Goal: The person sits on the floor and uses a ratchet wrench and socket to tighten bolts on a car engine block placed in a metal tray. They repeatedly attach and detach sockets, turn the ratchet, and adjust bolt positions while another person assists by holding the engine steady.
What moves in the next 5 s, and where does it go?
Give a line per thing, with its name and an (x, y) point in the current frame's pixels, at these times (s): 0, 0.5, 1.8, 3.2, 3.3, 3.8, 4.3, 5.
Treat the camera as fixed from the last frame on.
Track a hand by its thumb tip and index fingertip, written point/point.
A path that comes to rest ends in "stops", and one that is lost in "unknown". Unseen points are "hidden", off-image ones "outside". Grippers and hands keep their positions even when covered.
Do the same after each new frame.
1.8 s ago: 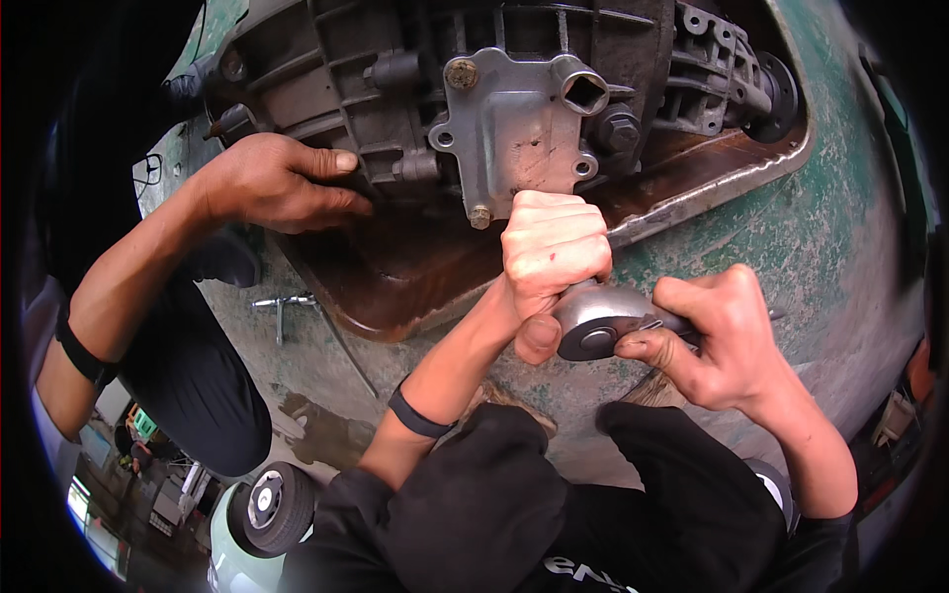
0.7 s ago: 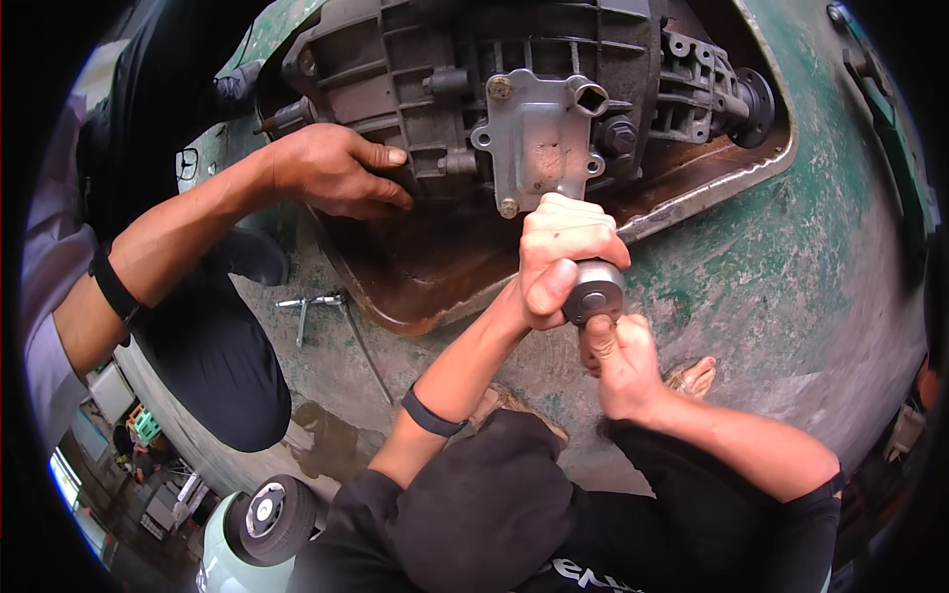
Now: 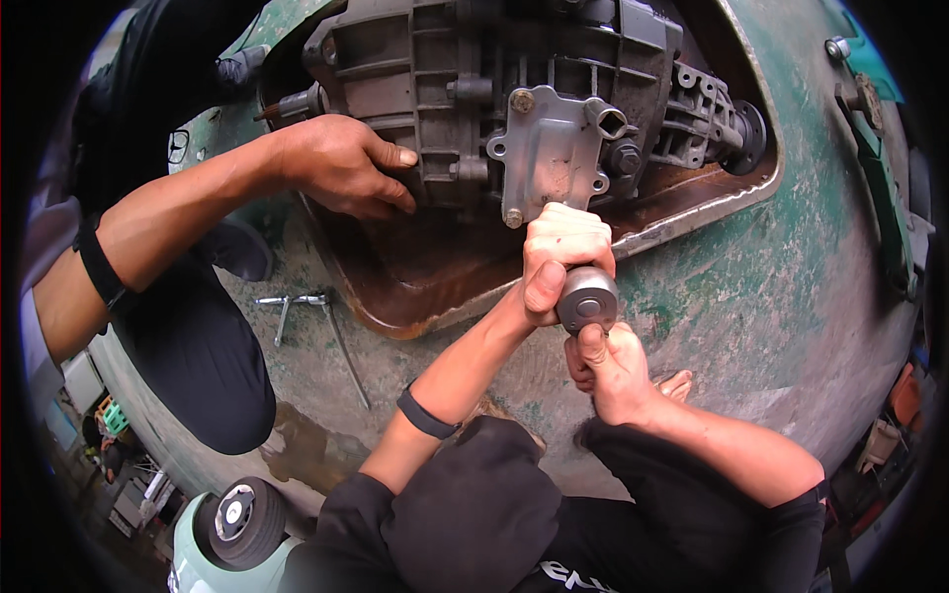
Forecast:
steel ratchet wrench: (592, 317) (627, 312) (643, 296) (631, 310) (643, 291) (600, 326) (645, 310) (614, 228)
left hand: (582, 285)/(598, 279) (594, 283)/(597, 272) (586, 268)/(590, 271) (609, 324)/(618, 283) (612, 314)/(616, 267) (592, 319)/(608, 290) (616, 308)/(636, 279) (626, 252)/(603, 212)
right hand: (571, 328)/(581, 360) (599, 319)/(620, 321) (625, 320)/(672, 309) (601, 334)/(629, 330) (627, 326)/(672, 307) (573, 343)/(579, 340) (617, 325)/(640, 290) (616, 255)/(611, 195)

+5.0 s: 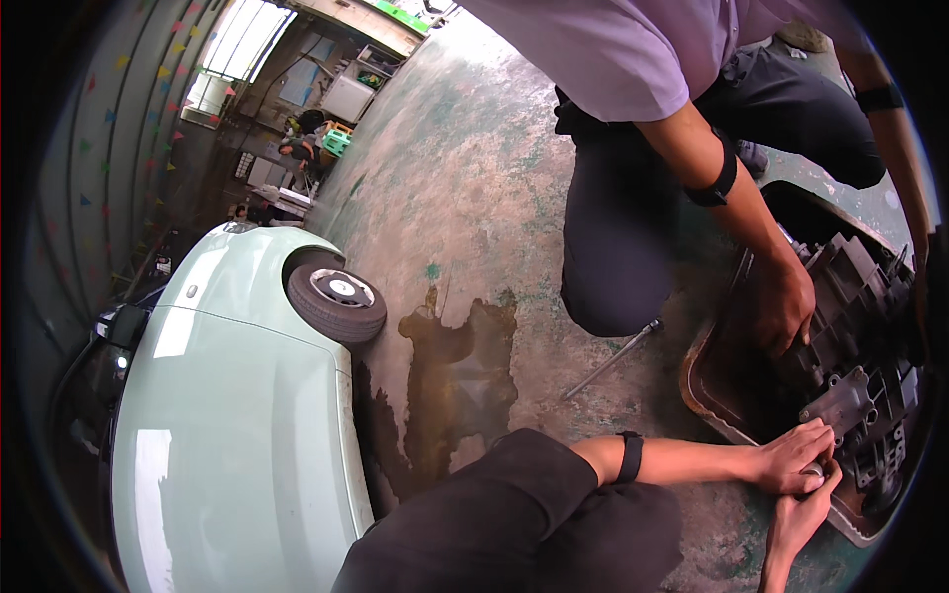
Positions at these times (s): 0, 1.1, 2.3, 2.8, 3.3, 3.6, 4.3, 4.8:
steel ratchet wrench: (814, 471) (817, 485) (814, 487) (838, 474) (839, 472) (831, 504) (826, 489) (832, 483)
long chrome socket: hidden (812, 457) (822, 466) (842, 464) (847, 462) (848, 476) (840, 472) (840, 470)
left hand: (808, 487)/(820, 458) (820, 410)/(815, 406) (757, 461)/(761, 447) (772, 460)/(773, 449) stops
right hand: (799, 487)/(828, 456) (800, 482)/(820, 468) (811, 475)/(822, 467) (833, 471)/(838, 467) (828, 467)/(838, 463) (827, 480)/(838, 481) (823, 480)/(829, 472) (823, 480)/(830, 471)

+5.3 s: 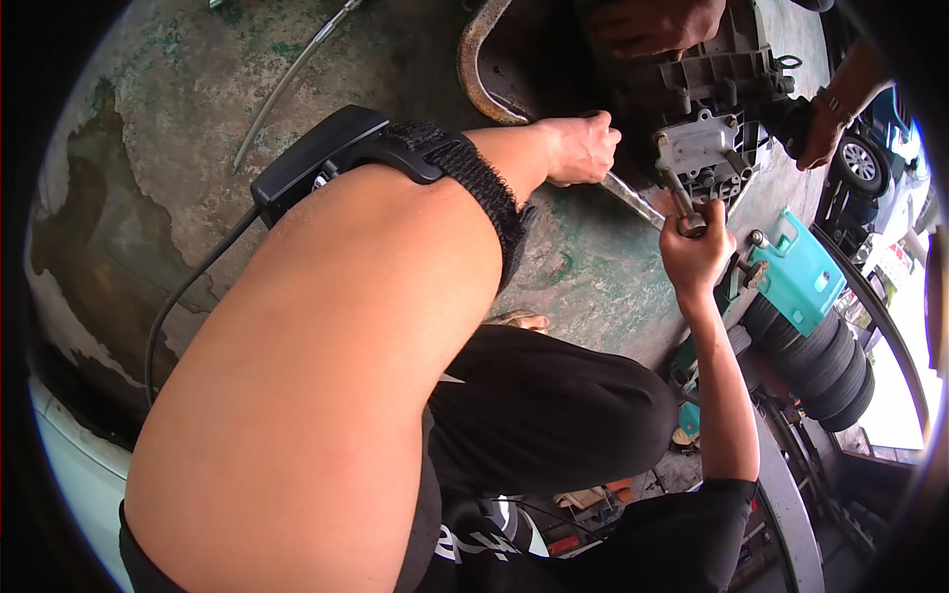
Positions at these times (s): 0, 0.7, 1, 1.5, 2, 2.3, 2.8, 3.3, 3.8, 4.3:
steel ratchet wrench: (694, 225) (640, 334) (652, 386) (696, 416) (671, 438) (603, 421) (629, 454) (616, 285) (553, 269) (643, 280)
long chrome socket: (679, 196) (671, 268) (633, 295) (607, 332) (579, 358) (519, 347) (466, 243) (580, 253) stops
left hand: (575, 165)/(579, 155) (591, 260)/(607, 206) (651, 364)/(695, 309) (629, 389)/(680, 381) (599, 398)/(640, 394) (565, 359)/(587, 360) (497, 260)/(490, 256) (609, 184)/(608, 167) (704, 200)/(706, 192) (703, 170)/(718, 134)
right hand: (680, 213)/(695, 214) (690, 327)/(699, 276) (691, 377)/(698, 325) (667, 419)/(688, 390) (644, 420)/(668, 430) (587, 425)/(612, 404) (618, 477)/(610, 459) (610, 279)/(611, 262) (543, 260)/(559, 248) (638, 274)/(651, 259)

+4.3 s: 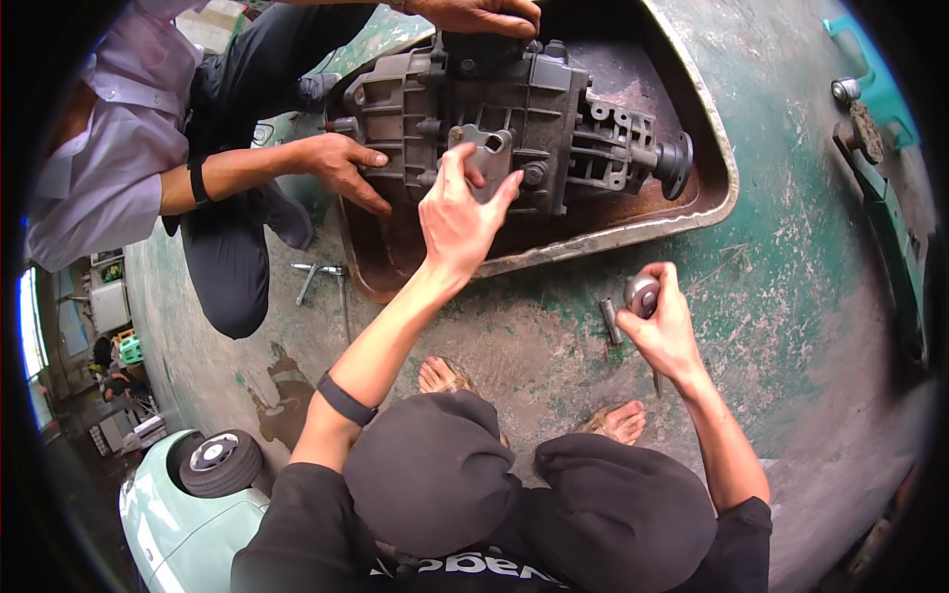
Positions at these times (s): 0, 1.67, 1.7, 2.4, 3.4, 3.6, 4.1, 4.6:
steel ratchet wrench: (645, 311) (543, 297) (541, 299) (564, 318) (552, 286) (547, 269) (522, 285) (527, 287)
short chrome socket: hidden hidden hidden (521, 317) (520, 270) (528, 231) (512, 228) (524, 228)
left hand: (519, 177)/(475, 151) (484, 279)/(485, 268) (489, 285)/(492, 273) (513, 341)/(503, 306) (518, 286)/(496, 264) (508, 264)/(505, 250) (509, 298)/(516, 278) (514, 291)/(519, 284)
right hand: (620, 312)/(643, 279) (506, 308)/(503, 277) (509, 304)/(509, 271) (555, 350)/(557, 308) (526, 299)/(541, 264) (515, 261)/(545, 240) (488, 255)/(528, 239) (502, 252)/(539, 241)

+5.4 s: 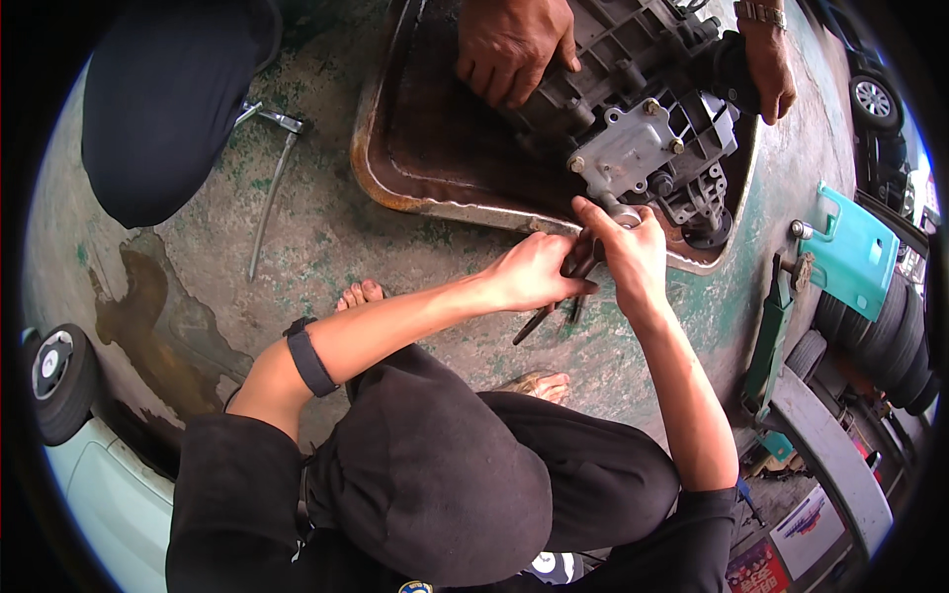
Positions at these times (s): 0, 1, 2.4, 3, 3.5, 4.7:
steel ratchet wrench: (583, 259) (602, 266) (628, 225) stops
left hand: (589, 282)/(577, 261) (571, 204)/(571, 206) (575, 171)/(602, 190) (561, 162)/(600, 191) stops
right hand: (582, 205)/(607, 212) (586, 226)/(607, 221) (604, 226)/(618, 215) (607, 230)/(618, 221) (618, 228)/(621, 217) (604, 232)/(612, 219)

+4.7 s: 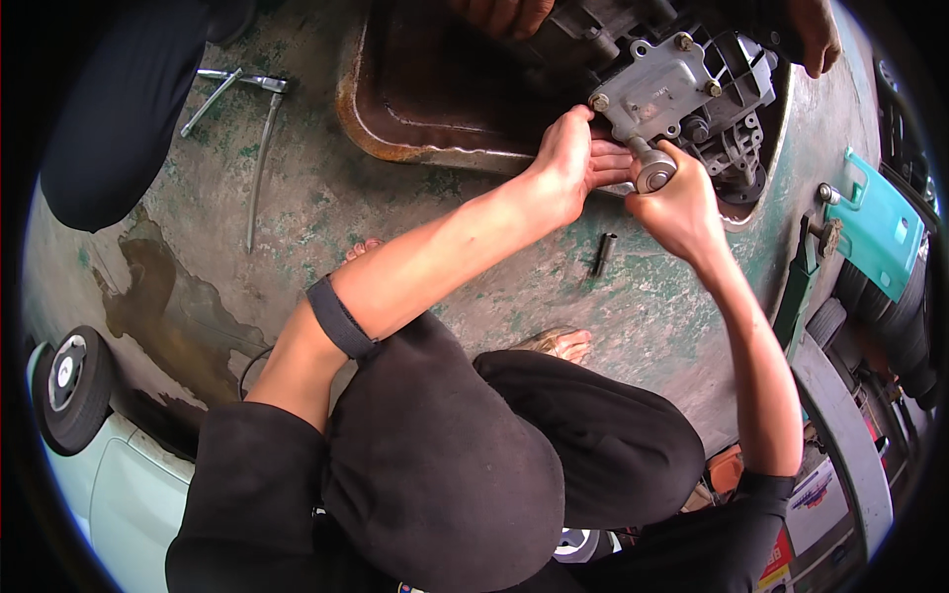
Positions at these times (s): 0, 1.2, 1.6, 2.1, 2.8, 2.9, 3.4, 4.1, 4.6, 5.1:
steel ratchet wrench: (657, 175) (656, 195) (661, 178) (653, 172) (659, 180) (659, 179) (653, 177) (645, 173) (652, 178) (670, 168)
left hand: (587, 105)/(623, 134) (604, 117)/(626, 137) (675, 198)/(653, 143) (653, 170)/(642, 151) (648, 162)/(640, 140) (647, 160)/(641, 144) (644, 148)/(637, 142) (642, 148)/(635, 135) (648, 145)/(641, 136) (639, 148)/(632, 143)
right hand: (632, 180)/(639, 167) (626, 190)/(639, 173) (637, 178)/(642, 159) (640, 184)/(653, 149) (663, 194)/(669, 149) (662, 195)/(667, 152) (656, 194)/(657, 162) (643, 195)/(660, 155) (649, 192)/(667, 148) (675, 193)/(668, 135)

